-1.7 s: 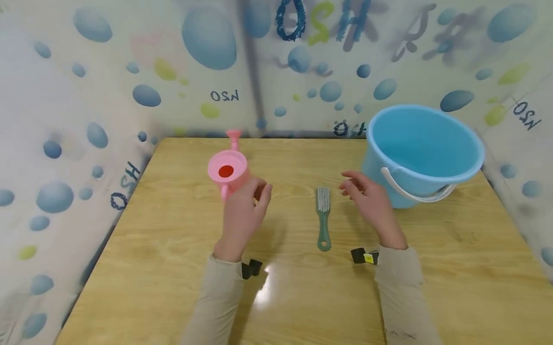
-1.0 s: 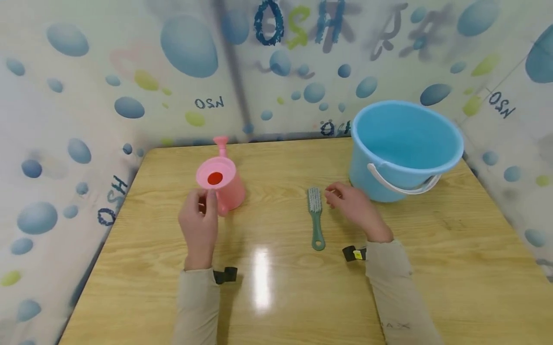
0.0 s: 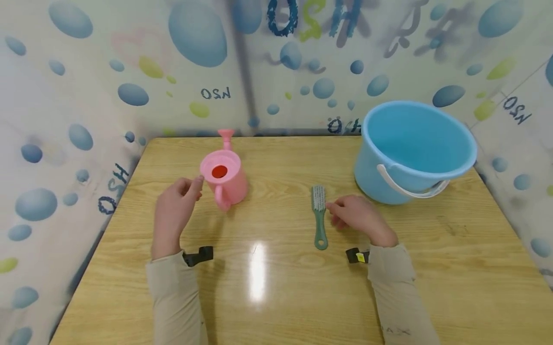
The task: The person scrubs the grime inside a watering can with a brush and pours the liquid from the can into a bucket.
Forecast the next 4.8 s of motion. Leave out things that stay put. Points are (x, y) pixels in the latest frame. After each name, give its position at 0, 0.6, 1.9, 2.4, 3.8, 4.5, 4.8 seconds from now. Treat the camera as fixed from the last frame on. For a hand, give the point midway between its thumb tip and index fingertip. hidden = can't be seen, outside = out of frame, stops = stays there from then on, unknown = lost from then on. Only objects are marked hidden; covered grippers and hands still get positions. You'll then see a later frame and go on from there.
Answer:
left hand: (195, 184) (214, 193) (220, 200) stops
right hand: (324, 213) (323, 219) (319, 231) (322, 223) (329, 217) (327, 218) (325, 214)

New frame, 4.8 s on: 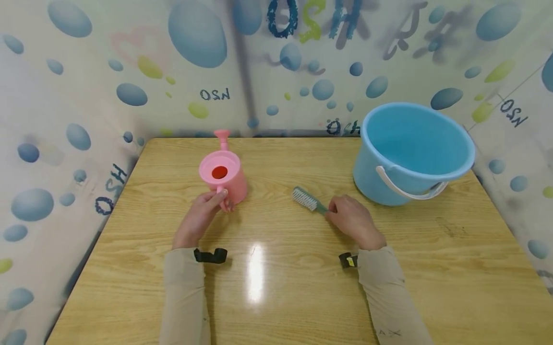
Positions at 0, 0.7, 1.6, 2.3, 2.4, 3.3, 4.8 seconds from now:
pink watering can: (225, 177) (229, 179) (234, 179) (232, 178) (232, 178) (238, 175) (253, 169)
green scrub brush: (319, 207) (321, 201) (322, 199) (321, 202) (322, 202) (323, 199) (322, 196)
left hand: (222, 200) (225, 202) (228, 202) (222, 201) (222, 201) (232, 199) (250, 199)
right hand: (324, 215) (322, 204) stops

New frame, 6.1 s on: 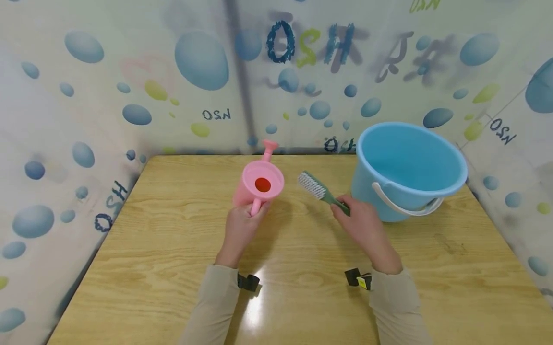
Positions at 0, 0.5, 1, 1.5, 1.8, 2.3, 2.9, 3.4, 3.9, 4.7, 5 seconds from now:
green scrub brush: (326, 195) (325, 195) (313, 192) (305, 191) (302, 189) (300, 187) (297, 188) (296, 188) (293, 187) stops
right hand: (328, 205) (328, 206) (318, 203) (311, 201) (310, 198) (310, 195) (305, 195) (303, 194) (298, 191) (296, 187) (296, 185)

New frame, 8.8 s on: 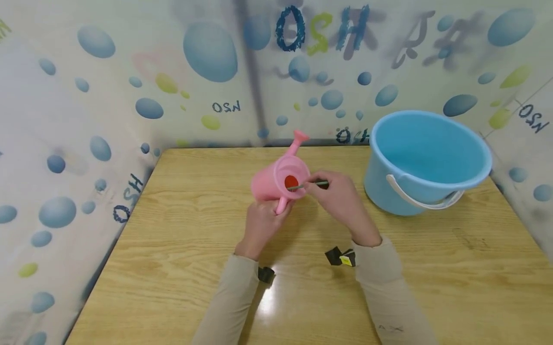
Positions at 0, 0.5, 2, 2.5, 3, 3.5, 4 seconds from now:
green scrub brush: (305, 186) (305, 186) (299, 183) (300, 181) (294, 182) stops

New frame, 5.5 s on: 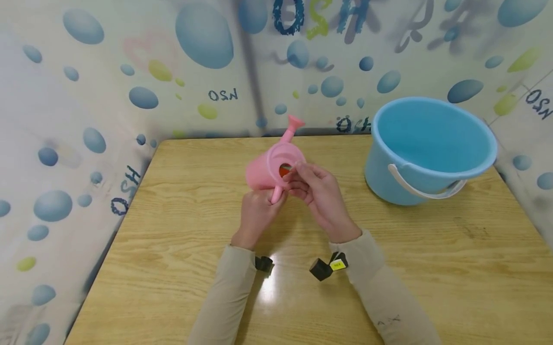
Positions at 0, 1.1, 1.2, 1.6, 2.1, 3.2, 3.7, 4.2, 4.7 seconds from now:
green scrub brush: (286, 168) (295, 168) (297, 169) (298, 169) (303, 168) (298, 171) (303, 173) stops

